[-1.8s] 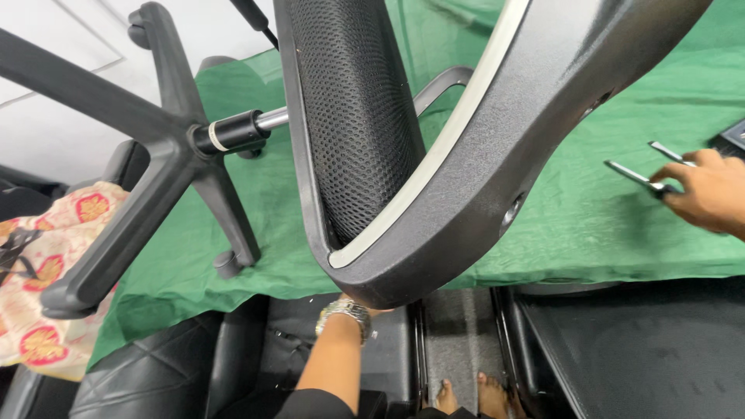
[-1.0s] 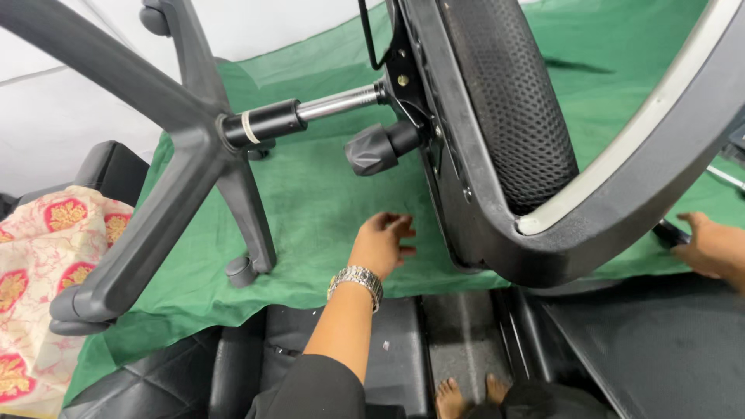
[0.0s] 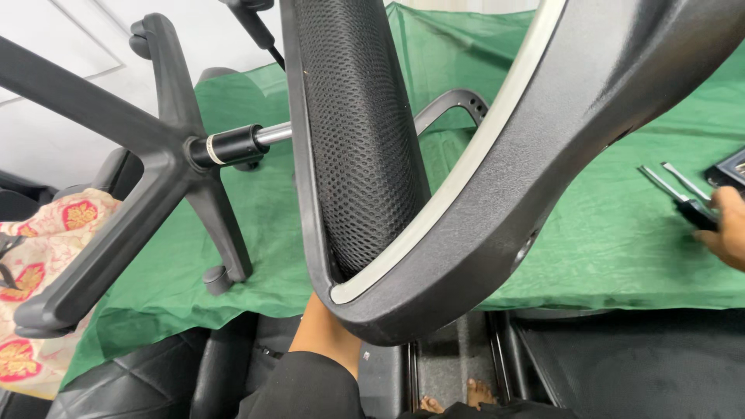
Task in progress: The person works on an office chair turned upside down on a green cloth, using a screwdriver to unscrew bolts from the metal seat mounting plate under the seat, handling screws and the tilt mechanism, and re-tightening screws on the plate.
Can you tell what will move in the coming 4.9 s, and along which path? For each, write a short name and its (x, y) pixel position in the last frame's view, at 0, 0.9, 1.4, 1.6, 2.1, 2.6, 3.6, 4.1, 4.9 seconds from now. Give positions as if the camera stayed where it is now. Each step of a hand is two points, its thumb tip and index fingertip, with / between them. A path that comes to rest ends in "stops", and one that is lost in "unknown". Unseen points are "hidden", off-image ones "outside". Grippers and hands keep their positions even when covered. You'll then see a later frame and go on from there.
black office chair: (338, 128) (338, 128) (354, 92) (352, 90) (355, 69) (379, 80) (407, 94) (407, 105) (390, 94)
left hand: (364, 194)/(373, 195) (396, 189)/(395, 182) (285, 114)/(313, 121) (267, 117)/(300, 118) (187, 3)/(216, 10) unknown
right hand: (698, 232)/(712, 210) (346, 136)/(344, 18) (408, 117)/outside (419, 118)/outside outside (603, 58)/outside (558, 160)/(544, 115) (552, 158)/(540, 124) (602, 142)/(582, 131)

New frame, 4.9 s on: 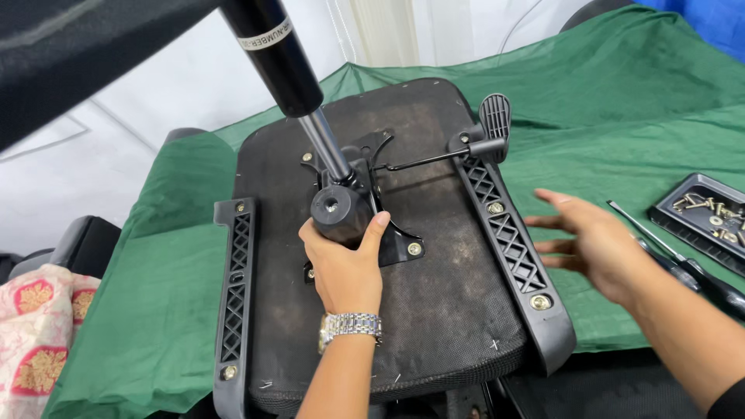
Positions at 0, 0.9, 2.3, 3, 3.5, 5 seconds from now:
black office chair: (355, 204) (367, 214) (360, 222) stops
black-handled screwdriver: (652, 253) (647, 260) (416, 267) (392, 237) (381, 232) (381, 235)
left hand: (386, 219)/(325, 222) (365, 255)/(330, 234) (431, 289)/(422, 246) (441, 278)/(428, 237) stops
right hand: (554, 211)/(536, 198) (675, 296)/(647, 265) (441, 199)/(455, 161) (422, 176)/(431, 144) (395, 163)/(415, 151) (417, 187)/(400, 153)

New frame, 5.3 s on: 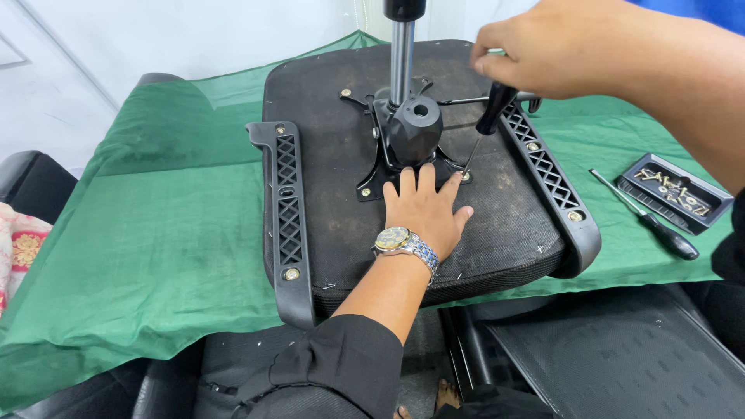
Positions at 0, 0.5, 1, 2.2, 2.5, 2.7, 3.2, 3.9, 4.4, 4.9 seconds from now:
left hand: (467, 212)/(456, 172) (474, 199)/(460, 160) (495, 110)/(470, 94) (497, 141)/(459, 122) (496, 141)/(468, 125) (498, 141)/(457, 122) (499, 140)/(459, 126) (494, 135)/(462, 124) (497, 138)/(465, 121) (496, 140)/(457, 124)
right hand: (482, 70)/(478, 54) (490, 73)/(482, 57) (481, 87)/(489, 59) (486, 82)/(493, 63) (491, 110)/(480, 95) (481, 84)/(482, 69) (481, 78)/(481, 70) (502, 12)/outside (438, 8)/outside (478, 45)/(501, 35)

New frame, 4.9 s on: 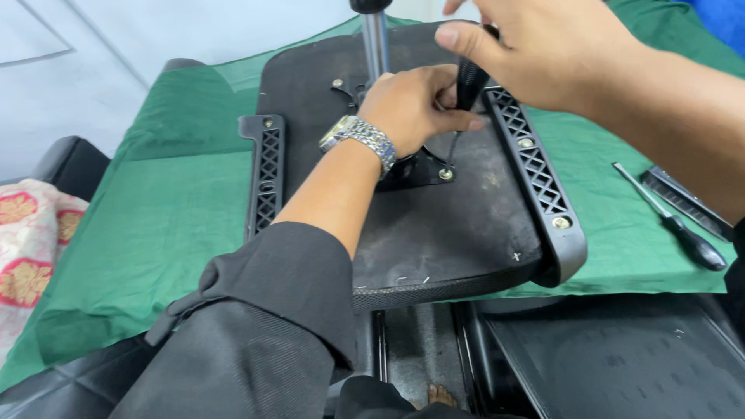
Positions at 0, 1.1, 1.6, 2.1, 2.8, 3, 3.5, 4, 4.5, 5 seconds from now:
black-handled screwdriver: (464, 102) (473, 112) (470, 111) (471, 112) (476, 116) (477, 111) (474, 111) stops
left hand: (479, 129)/(440, 113) (478, 133)/(446, 116) (482, 135)/(444, 112) (487, 136)/(450, 127) (485, 139)/(454, 117) (483, 127)/(447, 116) (484, 132)/(448, 112) (483, 133)/(446, 117) (483, 134)/(441, 112) (479, 133)/(446, 106)
right hand: (448, 30)/(478, 18) (472, 79)/(458, 47) (474, 93)/(450, 63) (470, 87)/(468, 80) (492, 99)/(483, 84) (481, 81)/(484, 68) (482, 99)/(477, 90) (468, 85)/(472, 83) (459, 82)/(463, 75) (462, 68)/(476, 64)

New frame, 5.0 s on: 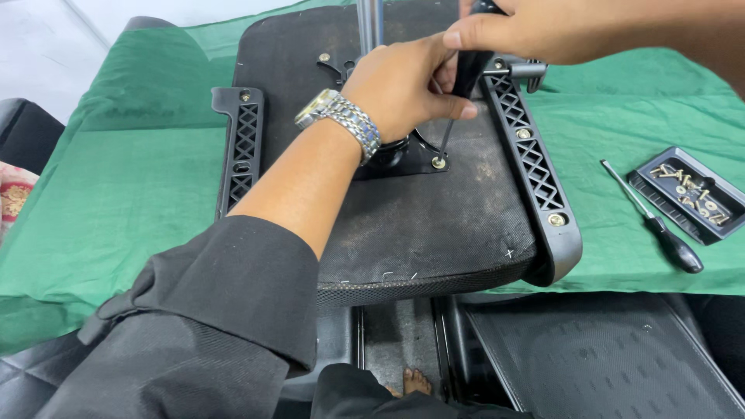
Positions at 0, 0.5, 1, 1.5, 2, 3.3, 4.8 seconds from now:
left hand: (472, 117)/(438, 86) (471, 114)/(433, 95) (475, 113)/(442, 103) (480, 115)/(441, 101) (469, 122)/(430, 102) (462, 91)/(443, 81) (468, 103)/(427, 88)
right hand: (457, 44)/(471, 41) (443, 42)/outside (461, 49)/outside (478, 27)/(471, 0) (473, 26)/(462, 5) (483, 24)/(488, 1) (467, 33)/(474, 7)

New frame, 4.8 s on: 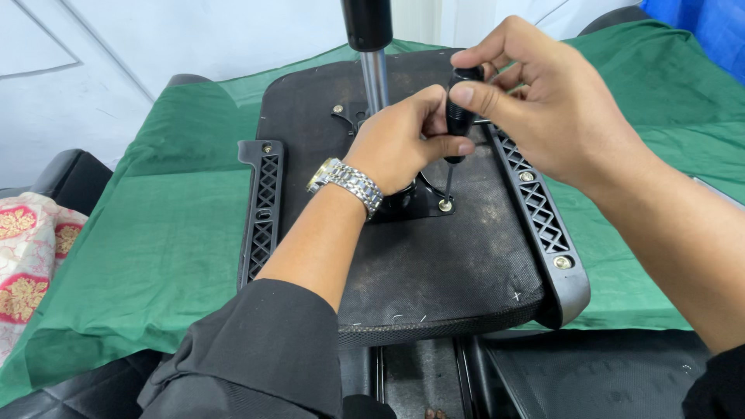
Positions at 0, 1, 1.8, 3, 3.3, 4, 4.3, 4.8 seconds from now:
right hand: (463, 94)/(469, 71) (470, 63)/(450, 68) (455, 68)/(446, 66) (451, 88)/(468, 55) (472, 83)/(478, 48) (461, 77)/(458, 62) (455, 78)/(441, 65) (472, 84)/(455, 68)

